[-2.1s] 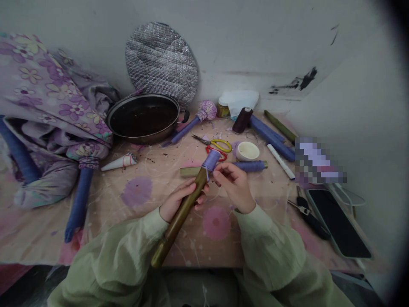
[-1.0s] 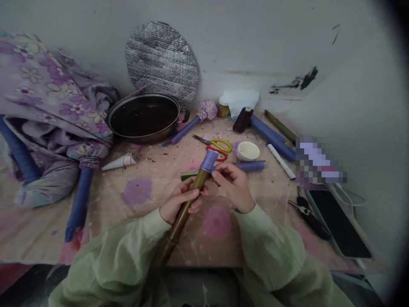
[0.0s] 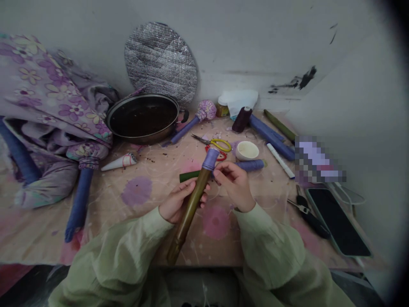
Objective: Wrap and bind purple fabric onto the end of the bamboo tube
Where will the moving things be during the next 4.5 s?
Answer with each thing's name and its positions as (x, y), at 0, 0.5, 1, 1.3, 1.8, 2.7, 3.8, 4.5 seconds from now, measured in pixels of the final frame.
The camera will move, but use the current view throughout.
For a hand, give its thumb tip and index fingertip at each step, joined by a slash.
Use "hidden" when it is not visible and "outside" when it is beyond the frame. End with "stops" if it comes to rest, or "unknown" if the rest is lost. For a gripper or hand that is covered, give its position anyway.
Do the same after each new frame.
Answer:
left hand: (199, 183)/(206, 183) (201, 190)/(203, 181) (198, 184)/(202, 182) (197, 183)/(205, 183) (196, 183)/(205, 180) (197, 184)/(205, 181) (199, 190)/(204, 183) (197, 183)/(204, 180)

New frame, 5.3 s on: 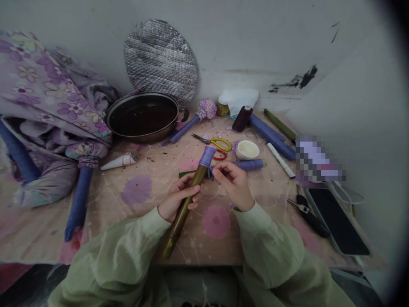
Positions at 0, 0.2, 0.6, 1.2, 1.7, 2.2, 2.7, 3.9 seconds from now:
left hand: (201, 188)/(202, 177) (201, 188)/(202, 179) (200, 185)/(205, 182) (196, 183)/(206, 180) (202, 189)/(206, 183) (198, 182)/(208, 182) (195, 183)/(205, 182) (198, 182)/(205, 181)

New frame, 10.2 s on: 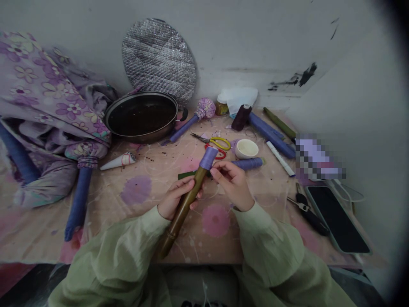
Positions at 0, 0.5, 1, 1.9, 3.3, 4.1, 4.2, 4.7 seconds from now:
bamboo tube with purple-wrapped end: (189, 200) (190, 198) (188, 200) (190, 199) (186, 206) (183, 211) stops
left hand: (197, 182)/(204, 181) (196, 179)/(203, 176) (194, 179)/(200, 175) (199, 183)/(202, 181) (193, 182)/(194, 171) (197, 190)/(199, 175) stops

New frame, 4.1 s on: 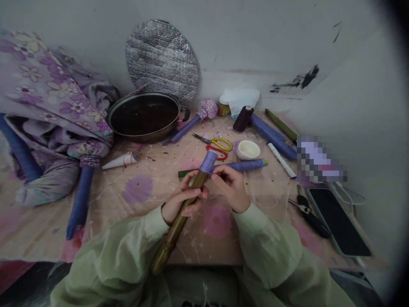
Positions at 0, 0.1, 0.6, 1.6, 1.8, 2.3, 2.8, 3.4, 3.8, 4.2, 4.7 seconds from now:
bamboo tube with purple-wrapped end: (185, 211) (185, 211) (184, 210) (184, 207) (184, 207) (185, 206) stops
left hand: (200, 190)/(201, 175) (200, 189)/(202, 176) (200, 186)/(203, 176) (199, 181)/(206, 179) (198, 180)/(205, 178) (197, 178)/(205, 175) (197, 180)/(205, 176) (196, 182)/(204, 178) (197, 182)/(208, 176) (200, 186)/(203, 179) (196, 181)/(206, 180)

